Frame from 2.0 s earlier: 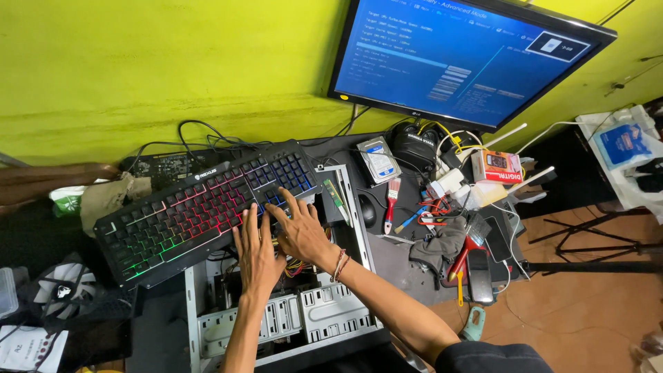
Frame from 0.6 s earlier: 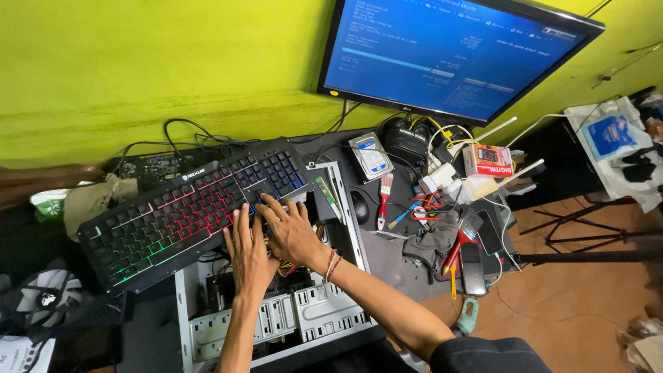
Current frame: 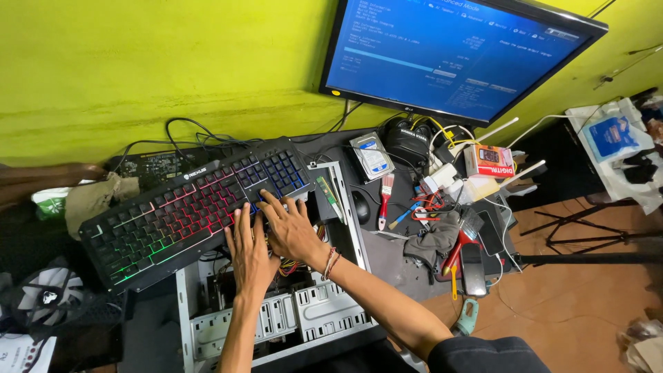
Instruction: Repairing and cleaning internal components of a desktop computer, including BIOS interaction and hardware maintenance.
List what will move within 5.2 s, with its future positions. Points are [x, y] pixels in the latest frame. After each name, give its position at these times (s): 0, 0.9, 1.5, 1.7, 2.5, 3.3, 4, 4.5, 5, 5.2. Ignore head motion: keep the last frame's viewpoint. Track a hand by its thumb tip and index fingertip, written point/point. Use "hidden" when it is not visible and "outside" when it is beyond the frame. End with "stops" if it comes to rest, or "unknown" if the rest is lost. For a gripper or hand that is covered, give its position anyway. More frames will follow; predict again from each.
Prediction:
left hand: [273, 253]/[261, 216] [180, 249]/[106, 227] [212, 224]/[181, 200] [253, 230]/[250, 208] [241, 252]/[233, 233] [294, 226]/[291, 209] [290, 219]/[289, 201] [296, 215]/[294, 198] [244, 207]/[242, 194] [152, 226]/[117, 218]
right hand: [276, 236]/[260, 205] [205, 259]/[187, 235] [230, 236]/[222, 211] [254, 232]/[247, 209] [246, 240]/[234, 213] [336, 154]/[322, 167] [326, 176]/[316, 170] [312, 159]/[305, 159] [291, 143]/[291, 154] [285, 146]/[288, 144]

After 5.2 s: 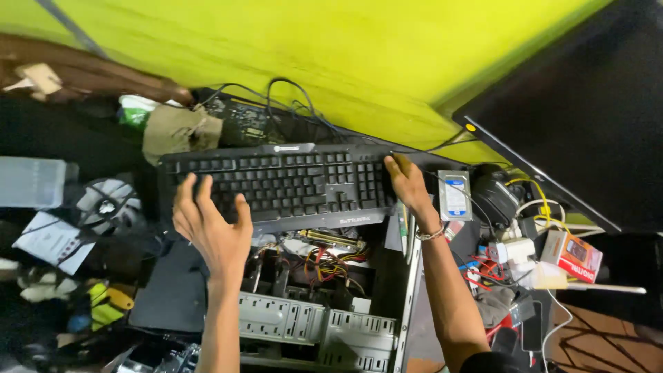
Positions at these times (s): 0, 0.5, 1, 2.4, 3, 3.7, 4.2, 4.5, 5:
black backlit keyboard: [278, 188] [228, 175] [98, 147] [193, 165] stops
left hand: [236, 198]/[210, 179] [145, 202]/[77, 184] [21, 179]/outside [328, 225]/[328, 219] [314, 250]/[311, 241] [310, 242]/[308, 242] [306, 240]/[307, 239] [306, 246]/[306, 241] [305, 247]/[307, 239]
right hand: [388, 159]/[388, 156] [342, 139]/[351, 132] [200, 100]/[219, 87] [396, 248]/[393, 242] [361, 276]/[359, 270] [354, 279]/[360, 253] [351, 277]/[361, 249] [353, 279]/[362, 249] [356, 269]/[361, 246]

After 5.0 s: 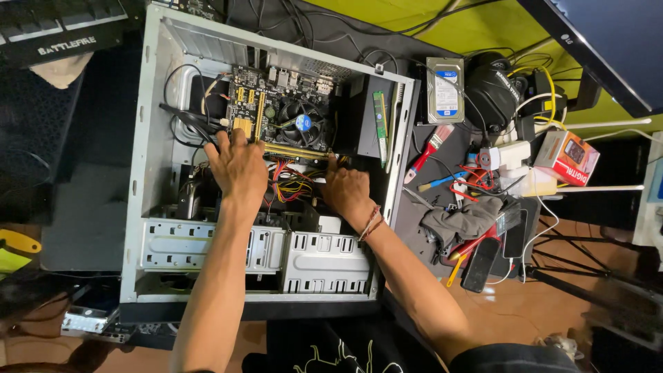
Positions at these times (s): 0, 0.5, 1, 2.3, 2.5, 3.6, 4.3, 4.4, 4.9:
wide green RAM stick: [295, 152] [295, 152] [295, 152] [289, 149] [291, 149] [343, 135] [351, 137] [349, 137] [359, 141]
slim green RAM stick: [380, 124] [380, 124] [380, 124] [380, 124] [380, 124] [380, 124] [379, 117] [374, 119] [395, 120]
left hand: [256, 158]/[260, 150] [262, 151]/[259, 162] [257, 154]/[254, 165] [258, 147]/[258, 158] [259, 155]/[259, 156] [315, 123]/[309, 100] [324, 123]/[320, 104] [322, 123]/[316, 106] [337, 122]/[335, 106]
right hand: [326, 185]/[331, 158] [331, 184]/[339, 177] [318, 177]/[324, 168] [316, 176]/[325, 160] [316, 173]/[319, 167] [342, 215]/[350, 180] [388, 160]/[388, 145] [388, 161]/[385, 145] [410, 148]/[409, 134]

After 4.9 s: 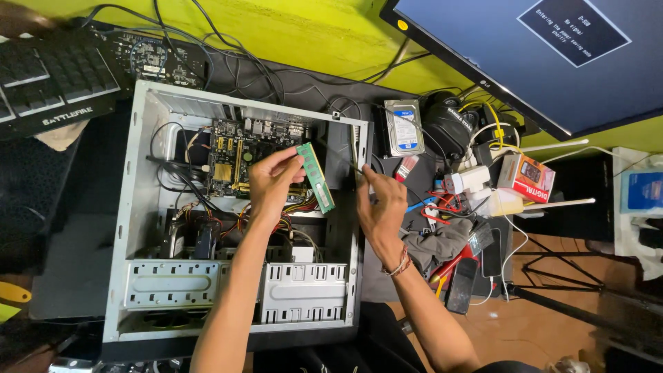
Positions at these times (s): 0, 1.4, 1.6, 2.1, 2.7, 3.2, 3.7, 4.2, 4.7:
wide green RAM stick: [316, 178] hidden hidden hidden [340, 160] stops
slim green RAM stick: [353, 157] [348, 170] [351, 170] [359, 171] [355, 176] [331, 173] [324, 175] [338, 194] [337, 192]
left hand: [301, 163]/[299, 149] [316, 130]/[316, 133] [309, 133]/[311, 136] [309, 125]/[304, 134] [318, 119]/[318, 123] [339, 183]/[338, 187] [324, 181]/[325, 184] [337, 201]/[338, 203] [336, 199]/[338, 202]
right hand: [366, 180]/[364, 168] [374, 195]/[371, 185] [376, 195]/[374, 185] [382, 199]/[381, 190] [379, 201]/[378, 191] [349, 212]/[349, 204] [354, 172]/[359, 152] [352, 156]/[354, 145] [347, 151]/[350, 143]

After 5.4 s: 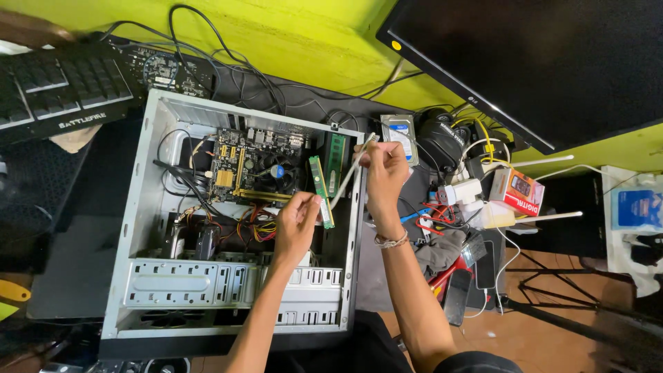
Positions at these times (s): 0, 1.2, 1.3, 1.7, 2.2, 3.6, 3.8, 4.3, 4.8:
slim green RAM stick: [322, 192] [317, 194] [318, 197] [333, 206] [337, 218] [324, 229] [314, 223] [330, 243] [343, 247]
white toothbrush: [352, 170] [335, 238] [334, 244] [345, 221] [358, 196] [344, 265] [340, 246] [344, 213] [357, 192]
left hand: [317, 201]/[323, 204] [308, 201]/[315, 209] [307, 203]/[314, 212] [318, 216]/[323, 222] [325, 227]/[327, 234] [321, 222]/[325, 242] [310, 215]/[313, 240] [328, 233]/[325, 259] [340, 242]/[332, 265]
right hand: [371, 141]/[373, 148] [344, 238]/[337, 234] [342, 239]/[332, 236] [353, 220]/[346, 217] [370, 201]/[362, 198] [325, 262]/[321, 247] [356, 244]/[344, 238] [351, 216]/[347, 217] [366, 197]/[364, 196]

